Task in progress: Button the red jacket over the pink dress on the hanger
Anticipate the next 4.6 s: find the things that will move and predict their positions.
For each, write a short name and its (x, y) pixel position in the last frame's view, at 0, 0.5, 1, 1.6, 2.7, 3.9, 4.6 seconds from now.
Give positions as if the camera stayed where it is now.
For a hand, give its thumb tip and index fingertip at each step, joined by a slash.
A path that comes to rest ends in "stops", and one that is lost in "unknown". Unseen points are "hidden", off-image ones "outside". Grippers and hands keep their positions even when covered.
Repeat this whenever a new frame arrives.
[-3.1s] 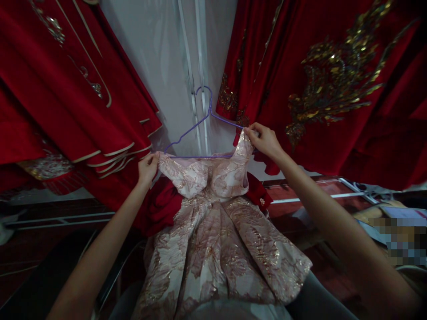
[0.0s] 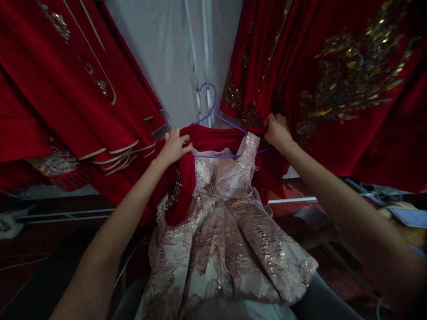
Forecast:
red jacket with jeweled buttons: (187, 167) (186, 168) (190, 168) (192, 166) (188, 167) (213, 163) (213, 163)
purple wire hanger: (213, 129) (213, 130) (214, 129) (214, 129) (213, 113) stops
left hand: (193, 145)/(189, 145) (193, 145)/(189, 145) (195, 147)/(191, 146) (196, 148)/(191, 148) (184, 140)/(183, 145) (214, 163)/(211, 160) (220, 163)/(219, 162)
right hand: (265, 129)/(264, 123) (279, 149)/(274, 145) unknown

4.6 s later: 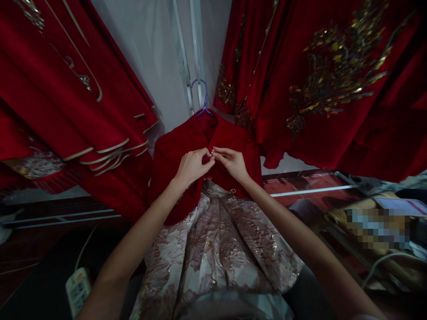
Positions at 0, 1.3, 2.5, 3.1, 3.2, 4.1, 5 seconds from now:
left hand: (213, 160)/(212, 159) (218, 160)/(217, 157) (227, 177)/(221, 178) (212, 171)/(206, 163) (202, 170)/(195, 160) (195, 177)/(191, 173) (195, 176)/(194, 171)
right hand: (216, 155)/(213, 148) (216, 156)/(213, 149) (231, 170)/(229, 165) (229, 170)/(228, 165) (228, 170)/(227, 166) (203, 175)/(203, 171) (200, 172)/(197, 169)

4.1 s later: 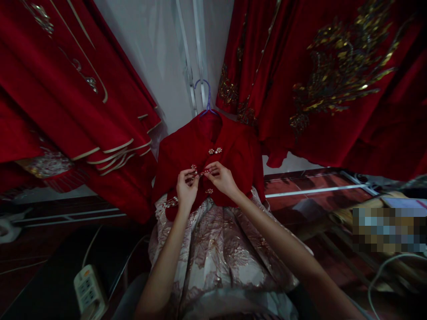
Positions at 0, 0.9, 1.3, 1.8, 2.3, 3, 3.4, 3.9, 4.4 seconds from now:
left hand: (198, 176)/(194, 172) (198, 175)/(197, 170) (196, 171)/(192, 165) (197, 204)/(197, 194) (202, 202)/(200, 193) (208, 197)/(208, 194) (209, 197)/(208, 193) (208, 196)/(208, 194) (203, 195)/(202, 191)
right hand: (206, 174)/(206, 170) (203, 171)/(201, 168) (204, 169)/(203, 167) (213, 193)/(213, 187) (215, 192)/(215, 188) (216, 196)/(217, 192) (212, 192)/(213, 190) (212, 192)/(211, 190) (220, 183)/(218, 180)

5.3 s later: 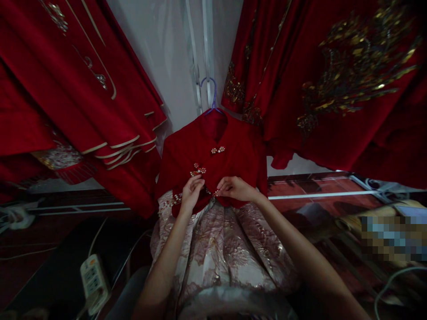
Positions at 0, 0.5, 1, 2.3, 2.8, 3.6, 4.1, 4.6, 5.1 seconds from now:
pink brocade dress: (219, 229) (219, 229) (219, 229) (219, 229) (219, 229) (220, 220) (220, 223) stops
red jacket with jeweled buttons: (212, 162) (214, 162) (214, 160) (212, 131) (171, 175) (166, 189) (169, 184) stops
purple wire hanger: (214, 108) (214, 108) (214, 108) (214, 108) (214, 108) (213, 123) stops
left hand: (204, 182)/(202, 178) (200, 171)/(201, 170) (214, 159)/(215, 158) (165, 139)/(162, 121) (162, 143)/(165, 145) (169, 171)/(170, 168) (183, 133)/(182, 136) (173, 159)/(162, 167) (228, 159)/(224, 162)
right hand: (218, 195)/(218, 191) (225, 199)/(223, 194) (232, 203)/(229, 198) (232, 137)/(241, 131) (249, 127)/(253, 132) (255, 126)/(259, 139) (267, 129)/(265, 136) (263, 152)/(265, 156) (252, 157)/(251, 161)

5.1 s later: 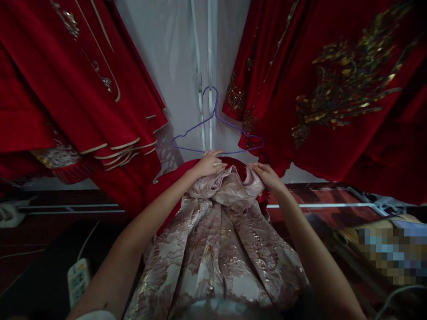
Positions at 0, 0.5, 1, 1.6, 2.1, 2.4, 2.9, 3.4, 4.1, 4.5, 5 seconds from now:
red jacket with jeweled buttons: (167, 191) (167, 191) (167, 191) (167, 191) (167, 191) (167, 191) (167, 191) (167, 191) (167, 191) (157, 198) (172, 178)
left hand: (227, 165)/(223, 168) (220, 180)/(216, 180) (218, 179)/(215, 179) (217, 180)/(213, 180) (227, 178)/(223, 179) (218, 161)/(216, 163) (158, 150)/(159, 152) (156, 152)/(160, 156) (165, 153)/(168, 158) (161, 171)/(159, 170) (189, 135)/(187, 136)
right hand: (251, 164)/(249, 169) (275, 154)/(273, 157) (280, 154)/(277, 157) (276, 155)/(274, 158) (252, 137)/(252, 140) (248, 136)/(251, 142) (252, 133)/(256, 139) (252, 134)/(256, 139) (251, 135)/(255, 141) (251, 132)/(256, 140) (250, 133)/(256, 137)

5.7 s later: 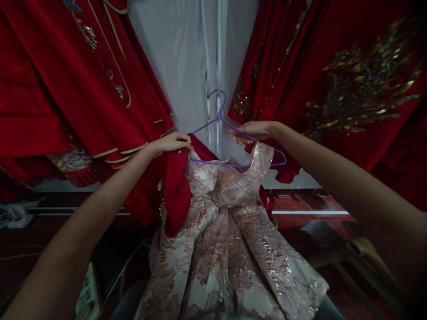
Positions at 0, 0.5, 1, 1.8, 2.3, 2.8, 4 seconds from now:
red jacket with jeweled buttons: (177, 181) (181, 184) (187, 179) (189, 186) (189, 189) stops
left hand: (193, 148)/(189, 150) (196, 146)/(190, 149) (197, 146)/(194, 148) (200, 152)/(197, 153) (201, 152)/(197, 154) (198, 151)/(195, 152) (195, 151)/(192, 152)
right hand: (229, 127)/(237, 134) (215, 152)/(214, 161) (243, 132)/(236, 125) (278, 154)/(284, 153) (276, 171)/(275, 172) (291, 160)/(289, 158) unknown

